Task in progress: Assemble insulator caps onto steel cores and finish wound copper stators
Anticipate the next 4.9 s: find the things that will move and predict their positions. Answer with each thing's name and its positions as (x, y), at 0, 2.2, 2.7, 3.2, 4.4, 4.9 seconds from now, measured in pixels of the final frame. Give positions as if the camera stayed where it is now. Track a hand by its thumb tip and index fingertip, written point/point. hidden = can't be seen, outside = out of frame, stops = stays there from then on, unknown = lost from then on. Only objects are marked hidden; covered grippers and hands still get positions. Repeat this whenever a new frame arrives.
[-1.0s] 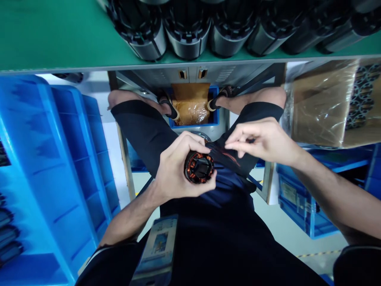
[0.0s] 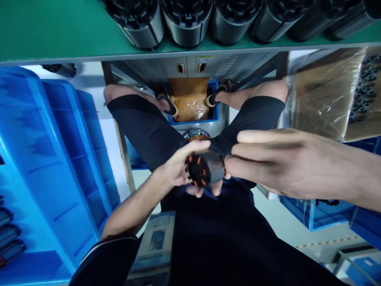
copper-wound stator with lead wires: (205, 168) hidden (27, 28) outside stops
copper-wound stator with lead wires: hidden hidden (190, 175) (203, 162) (174, 148) (167, 148)
right hand: (234, 160)/(253, 178) outside (186, 190)/(189, 188) (199, 173)/(203, 173) (240, 151)/(222, 152) (200, 203)/(190, 205)

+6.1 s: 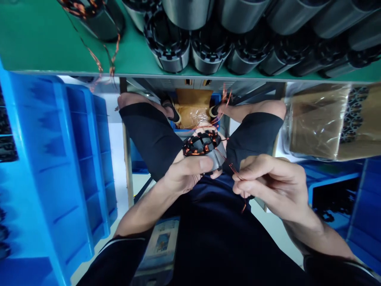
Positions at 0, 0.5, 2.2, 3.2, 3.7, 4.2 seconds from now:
copper-wound stator with lead wires: (204, 151) (201, 158) (204, 175) (211, 190) (228, 171) (226, 179)
left hand: (227, 163)/(225, 143) (230, 176)/(211, 148) (224, 178)/(217, 160) (234, 203)/(229, 174) (220, 204)/(216, 176) (239, 189)/(239, 174)
right hand: (233, 188)/(237, 181) (211, 178)/(212, 179) (245, 196)/(237, 178) (237, 186)/(238, 191) (243, 177)/(246, 183) (283, 190)/(268, 166)

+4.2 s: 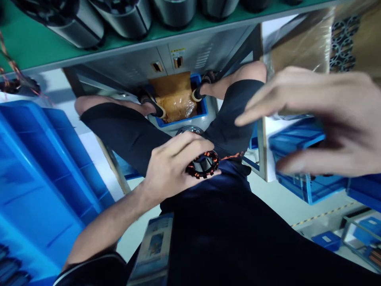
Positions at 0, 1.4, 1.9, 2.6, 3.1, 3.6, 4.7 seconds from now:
copper-wound stator with lead wires: (202, 163) hidden (138, 146) (163, 138) (128, 132) (130, 141) (153, 118)
wire cutters with light blue handles: hidden hidden hidden (222, 91) (208, 122) (196, 153) (174, 116)

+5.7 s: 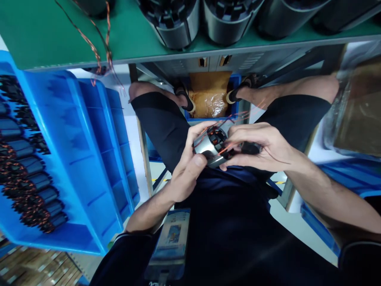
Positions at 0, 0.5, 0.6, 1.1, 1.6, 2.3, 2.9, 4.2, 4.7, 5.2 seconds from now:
copper-wound stator with lead wires: (211, 145) (206, 150) (207, 151) (207, 149) (211, 154) (216, 157) (210, 146) outside (0, 90) hidden
wire cutters with light blue handles: (247, 148) (250, 166) (252, 168) (247, 153) (247, 166) (249, 165) (249, 154) hidden hidden (211, 152)
left hand: (197, 163)/(208, 122) (206, 170)/(208, 131) (211, 173)/(211, 133) (204, 162)/(206, 132) (209, 168)/(203, 141) (208, 163)/(205, 160) (207, 153)/(202, 150) outside (7, 99)/outside outside
right hand: (222, 164)/(224, 157) (249, 164)/(223, 146) (248, 166)/(221, 149) (243, 155)/(221, 136) (240, 159)/(217, 144) (244, 160)/(216, 140) (226, 161)/(217, 141) unknown

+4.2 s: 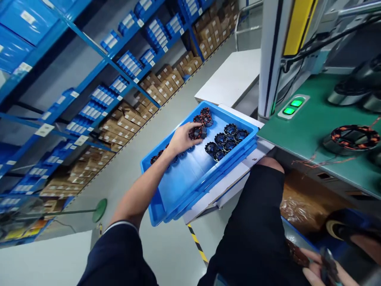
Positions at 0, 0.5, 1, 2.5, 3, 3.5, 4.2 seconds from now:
copper-wound stator with lead wires: (351, 141) (351, 141) (351, 141) outside outside (380, 263) (362, 254)
copper-wound stator with lead wires: (197, 133) (215, 119) hidden (223, 123) stops
wire cutters with light blue handles: hidden hidden (324, 273) outside outside outside outside
left hand: (201, 141)/(201, 126) (219, 126)/(215, 115) (248, 120)/(252, 105) outside unknown

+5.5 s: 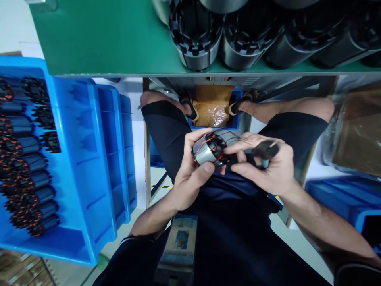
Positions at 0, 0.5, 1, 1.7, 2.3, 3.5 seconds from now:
copper-wound stator with lead wires: (208, 151) (208, 156) (208, 160) (215, 169) (223, 173) (216, 159)
wire cutters with light blue handles: (264, 153) (303, 141) (250, 178) (250, 169) (255, 168) (250, 171)
left hand: (213, 170)/(212, 132) (219, 170)/(208, 136) (214, 176)/(210, 140) (231, 191)/(220, 149) (221, 183)/(225, 164) (218, 154)/(212, 147)
right hand: (221, 167)/(221, 153) (267, 150)/(256, 144) (243, 176)/(222, 151) (244, 163)/(226, 140) (246, 168)/(227, 155) (243, 165)/(224, 144)

